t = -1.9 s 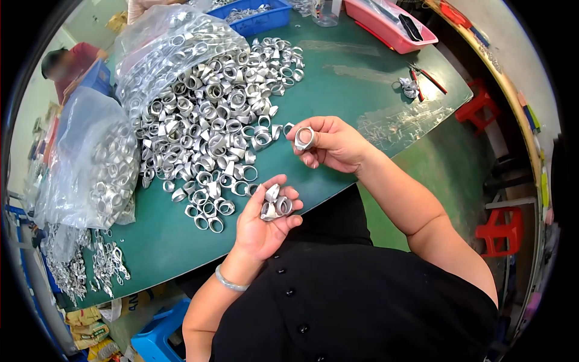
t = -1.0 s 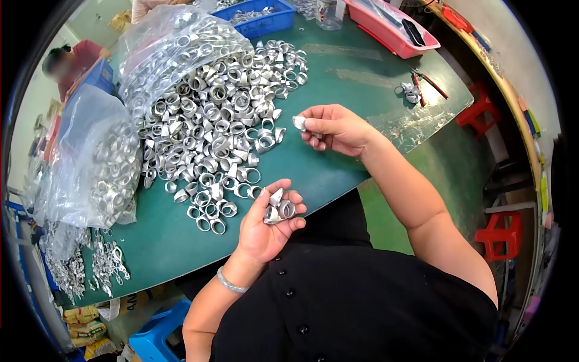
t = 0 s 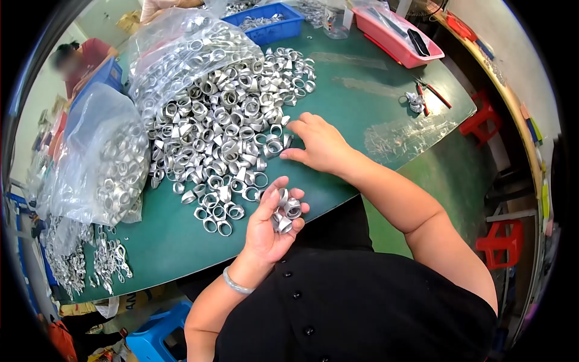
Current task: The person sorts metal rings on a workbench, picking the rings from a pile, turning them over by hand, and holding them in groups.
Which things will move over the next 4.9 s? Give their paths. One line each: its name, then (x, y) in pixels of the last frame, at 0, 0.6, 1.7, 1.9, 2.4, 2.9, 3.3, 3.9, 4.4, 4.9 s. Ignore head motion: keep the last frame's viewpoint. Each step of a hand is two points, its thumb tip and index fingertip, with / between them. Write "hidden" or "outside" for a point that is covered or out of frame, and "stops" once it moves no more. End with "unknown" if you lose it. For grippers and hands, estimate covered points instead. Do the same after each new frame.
bunch of silver metal rings: (286, 212) (288, 214) (288, 217) (288, 216) (286, 210) (270, 250) (232, 268) (131, 245) (126, 239) (126, 244)
silver metal ring: (287, 141) (289, 146) (297, 148) (299, 149) hidden hidden hidden hidden hidden hidden
silver metal ring: (274, 147) (274, 147) (276, 148) (281, 155) (283, 191) hidden hidden hidden hidden hidden
left hand: (273, 191)/(284, 180) (278, 196)/(287, 182) (278, 199)/(288, 184) (275, 196)/(286, 182) (262, 186)/(287, 182) (249, 206)/(269, 202) (209, 238)/(226, 228) (108, 245)/(106, 223) stops
right hand: (292, 150)/(292, 130) (286, 161)/(287, 141) (282, 155)/(280, 140) (288, 162)/(287, 147) (294, 194)/(285, 183) (257, 239)/(243, 237) (225, 269)/(209, 261) (140, 263)/(103, 252) (122, 213)/(110, 199) (163, 230)/(150, 225)

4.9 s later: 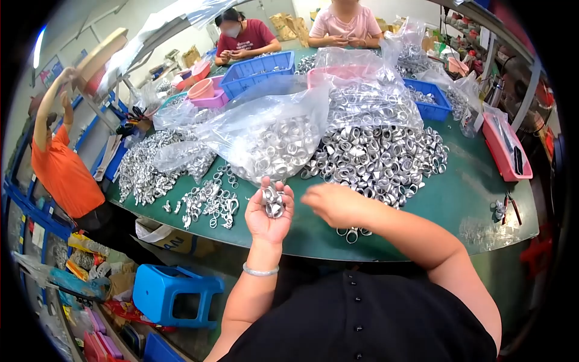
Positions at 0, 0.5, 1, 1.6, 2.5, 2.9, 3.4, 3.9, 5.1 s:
bunch of silver metal rings: (273, 202) (291, 196) (286, 173) (233, 62) hidden hidden hidden hidden hidden
left hand: (259, 190)/(265, 179) (274, 180)/(288, 170) (269, 161)/(284, 147) (224, 43)/(225, 39) (291, 169)/(293, 156) (350, 236)/(347, 216) (359, 242)/(355, 214) (363, 231)/(361, 204) (380, 230)/(379, 196)
right hand: (316, 211)/(306, 201) (351, 225)/(341, 215) (367, 217)/(361, 211) (370, 211)/(366, 205) unknown

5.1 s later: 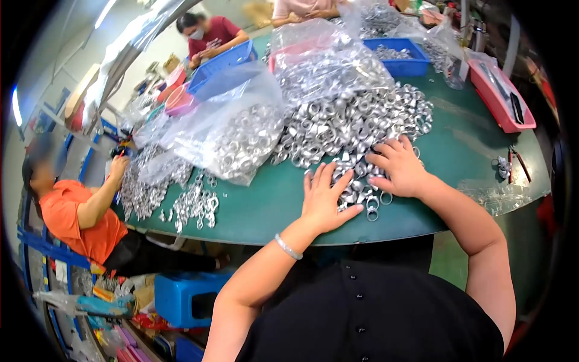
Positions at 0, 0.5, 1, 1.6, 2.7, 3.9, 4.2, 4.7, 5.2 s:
silver metal ring: hidden hidden hidden hidden (380, 192) (382, 196) (385, 197) (370, 213) (354, 231)
left hand: (358, 209)/(350, 172) (355, 189)/(343, 152) (341, 199)/(325, 164) (345, 216)/(341, 186) (334, 213)/(335, 194) (331, 214)/(331, 199) (334, 216)/(335, 201) (342, 203)/(371, 211) (348, 220)/(359, 216)
right hand: (375, 184)/(372, 160) (382, 174)/(380, 151) (376, 197)/(379, 163) (373, 225)/(370, 195) (384, 198)/(380, 182) (380, 191)/(373, 190) (383, 193)/(375, 193) (370, 210)/(363, 204) (385, 189)/(379, 180)

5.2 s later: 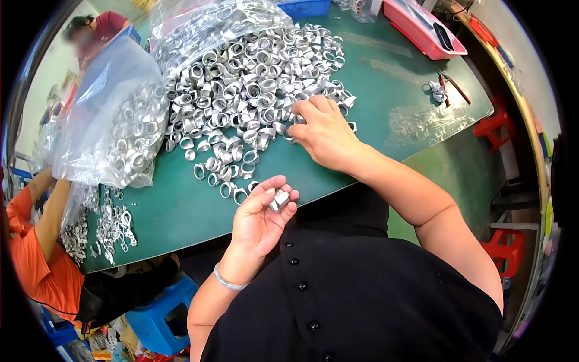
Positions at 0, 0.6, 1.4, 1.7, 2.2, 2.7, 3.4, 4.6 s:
silver metal ring: hidden (295, 153) (285, 183) (284, 180) (275, 180) (274, 186) (270, 190) hidden
silver metal ring: hidden hidden hidden (294, 128) (290, 144) (300, 145) (283, 134) hidden
left hand: (268, 188)/(280, 180) (267, 181)/(286, 176) (282, 182)/(282, 170) (273, 176)/(287, 165) (258, 167)/(284, 168) (261, 172)/(286, 171) (260, 180)/(280, 178) (258, 188)/(267, 181)
right hand: (303, 138)/(293, 129) (304, 165)/(296, 123) (309, 133)/(305, 130) (306, 131)/(303, 126) (303, 156)/(307, 152) (312, 158)/(302, 134) (286, 130)/(284, 135) (274, 141)/(276, 136)

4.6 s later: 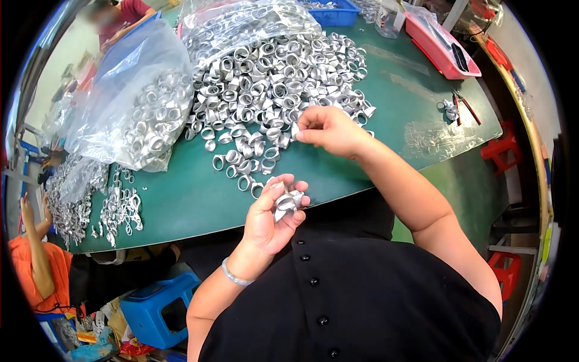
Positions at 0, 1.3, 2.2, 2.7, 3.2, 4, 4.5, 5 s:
bunch of silver metal rings: (287, 203) (287, 206) (286, 208) (286, 208) (281, 211) (254, 220) (205, 208) (102, 76)
silver metal ring: (296, 132) (308, 135) (308, 146) (324, 144) hidden hidden hidden hidden
silver metal ring: hidden (292, 151) (295, 153) (316, 128) hidden hidden hidden hidden
left hand: (279, 183)/(288, 177) (278, 186)/(289, 181) (277, 189)/(288, 182) (277, 190)/(288, 182) (270, 193)/(283, 185) (240, 187)/(263, 179) (180, 189)/(195, 177) (106, 57)/(108, 58)
right hand: (298, 141)/(300, 136) (313, 142)/(304, 130) (297, 162)/(294, 150) (319, 120)/(308, 120) (287, 164)/(277, 155) (269, 223)/(258, 218) (241, 234)/(223, 219) (290, 148)/(286, 134)

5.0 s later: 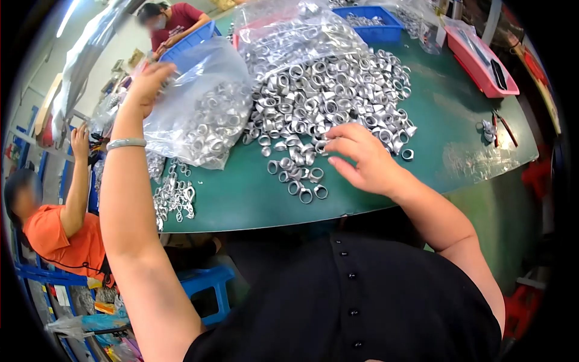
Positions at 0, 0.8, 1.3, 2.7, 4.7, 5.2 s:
silver metal ring: hidden (311, 153) (320, 160) (280, 204) hidden hidden
silver metal ring: hidden (329, 146) (348, 147) hidden hidden hidden
silver metal ring: hidden hidden hidden (316, 171) hidden (333, 196)
silver metal ring: (320, 192) (320, 192) (320, 192) (320, 192) (308, 193) (324, 188)
left hand: (170, 66)/(170, 66) (310, 159)/(305, 154) (320, 158)/(326, 157) (281, 209)/(286, 189) unknown
right hand: (335, 161)/(333, 150) (334, 152)/(331, 150) (358, 153)/(351, 146) (322, 178)/(321, 175) (303, 202)/(314, 186) (331, 191)/(313, 183)

